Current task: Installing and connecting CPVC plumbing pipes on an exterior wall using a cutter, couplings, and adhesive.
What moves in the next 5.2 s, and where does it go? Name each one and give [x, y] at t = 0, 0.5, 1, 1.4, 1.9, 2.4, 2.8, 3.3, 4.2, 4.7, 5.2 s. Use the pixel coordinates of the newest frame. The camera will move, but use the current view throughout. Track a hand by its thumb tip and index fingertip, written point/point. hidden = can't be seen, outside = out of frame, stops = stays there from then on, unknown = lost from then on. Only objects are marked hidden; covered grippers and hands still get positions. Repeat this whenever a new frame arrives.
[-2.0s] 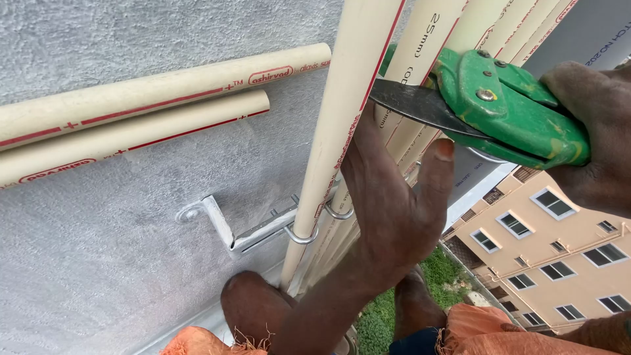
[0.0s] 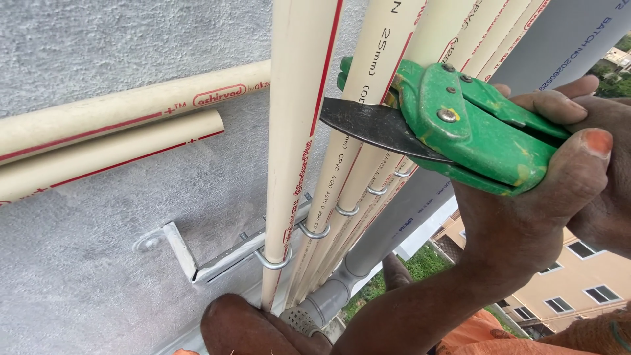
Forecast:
green pipe cutter: [458, 126] [460, 136] [447, 135] [447, 133] [449, 132] [437, 128] [436, 134] [435, 137] [431, 134] [474, 159] [499, 217]
cream CPVC pipe with red stripe: [333, 177] [333, 177] [333, 177] [333, 177] [346, 187] [333, 183] [336, 183] [337, 184] [334, 185] [343, 179] [333, 178]
left hand: [581, 195]/[538, 126] [570, 184]/[526, 122] [568, 181]/[529, 120] [571, 192]/[526, 124] [381, 162]/[330, 149] [360, 147]/[344, 169] [360, 153]/[347, 172] [363, 154]/[349, 174] [362, 151]/[349, 167] [373, 151]/[355, 168] [380, 157]/[362, 168]

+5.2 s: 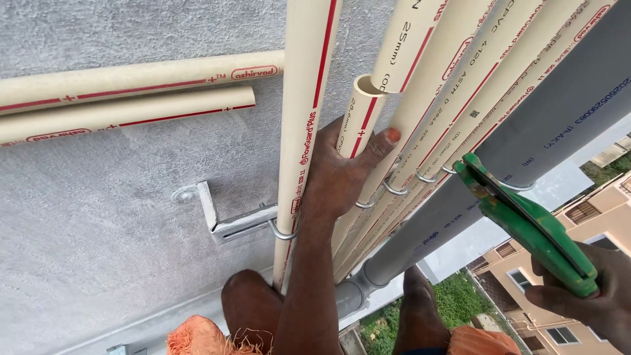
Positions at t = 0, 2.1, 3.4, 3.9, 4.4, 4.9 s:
green pipe cutter: [527, 225] [572, 247] outside outside outside outside
cream CPVC pipe with red stripe: [350, 148] [360, 183] hidden hidden hidden hidden
orange woven sack: [207, 339] [207, 339] [207, 339] outside outside outside
left hand: [396, 134]/[383, 146] [364, 153]/[355, 166] unknown
right hand: [532, 293]/[551, 276] [562, 267]/[551, 241] outside outside outside outside

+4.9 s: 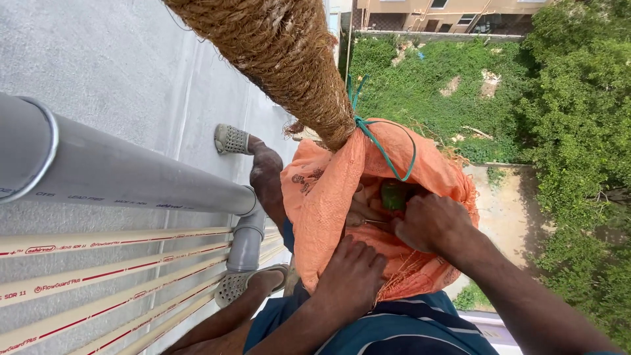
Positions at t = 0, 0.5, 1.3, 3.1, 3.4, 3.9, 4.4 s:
cream tee and elbow fitting: hidden hidden [358, 209] [139, 255] hidden hidden hidden
orange woven sack: [370, 212] [353, 210] [369, 222] outside stops
left hand: [381, 282]/[375, 260] [379, 292]/[389, 285] [367, 264]/[352, 250] outside/[84, 293] unknown
right hand: [394, 221]/[418, 229] [351, 213]/[360, 206] [372, 203]/[363, 203] [243, 252]/[208, 215] unknown

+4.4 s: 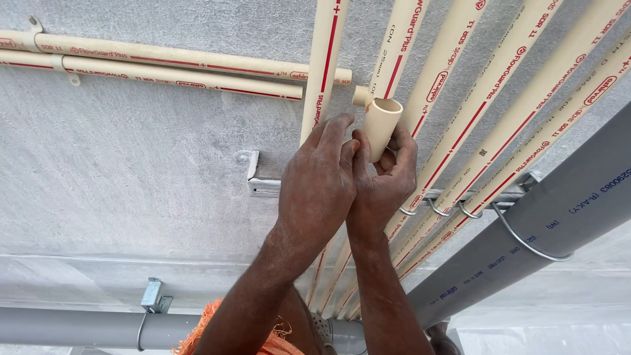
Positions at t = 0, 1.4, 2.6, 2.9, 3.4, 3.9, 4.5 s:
cream tee and elbow fitting: [380, 123] [376, 117] [367, 119] [369, 118] [368, 120] [366, 116] [357, 116]
left hand: [350, 142]/[345, 122] [323, 79]/[314, 56] [389, 18]/[383, 18] [291, 27]/[297, 19] [346, 90]/[335, 71] [333, 94]/[326, 62] [325, 91]/[319, 71]
right hand: [361, 136]/[391, 121] [360, 132]/[385, 115] [344, 137]/[371, 117] [348, 136]/[372, 119] [348, 138]/[372, 124] [346, 133]/[374, 121] [334, 130]/[364, 108]

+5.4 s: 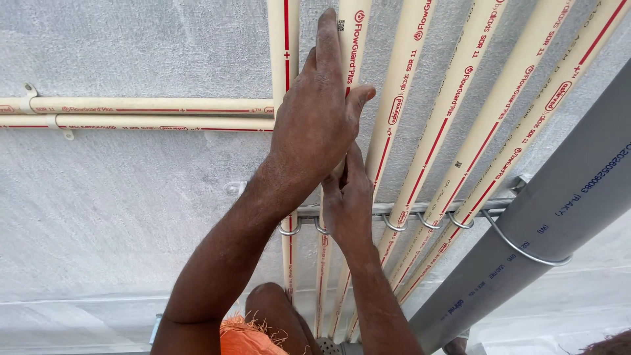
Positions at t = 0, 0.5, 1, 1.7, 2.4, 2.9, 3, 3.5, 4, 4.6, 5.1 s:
cream tee and elbow fitting: [337, 170] [341, 148] [337, 148] [335, 150] [332, 158] [332, 160] [332, 161] [329, 147] [330, 146] [332, 147] [335, 146]
left hand: [377, 79]/[321, 5] [351, 95]/[337, 57] [347, 90]/[334, 66] [348, 90]/[333, 74] [351, 105]/[330, 83] [348, 100]/[334, 85] [350, 102]/[334, 86] [229, 80]/[232, 70] [293, 118]/[286, 104] [295, 114]/[287, 97] [299, 115]/[291, 97]
right hand: [316, 163]/[341, 135] [321, 164]/[348, 136] [318, 165]/[346, 137] [317, 166]/[350, 136] [315, 169]/[340, 135] [313, 168]/[338, 136] [312, 169]/[338, 136] [314, 165]/[343, 130] [314, 164]/[325, 137] [316, 166]/[331, 135] [320, 164]/[334, 133]

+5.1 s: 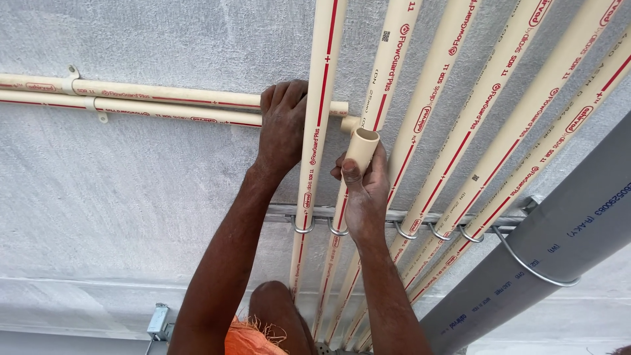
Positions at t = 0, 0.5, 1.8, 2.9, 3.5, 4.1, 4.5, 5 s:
cream tee and elbow fitting: [361, 148] [362, 149] [371, 143] [366, 151] [365, 154] [368, 151] [367, 154] [368, 164]
left hand: [325, 115]/[319, 98] [323, 115]/[319, 97] [322, 120]/[318, 102] [324, 122]/[316, 108] [320, 140]/[307, 128] [331, 129]/[308, 125] [331, 138]/[313, 124] [337, 135]/[317, 116]
right hand: [348, 165]/[358, 136] [351, 162]/[363, 136] [352, 160]/[357, 134] [339, 166]/[360, 137] [332, 162]/[361, 132] [340, 173]/[339, 143] [337, 167]/[355, 147] [334, 178]/[371, 120]

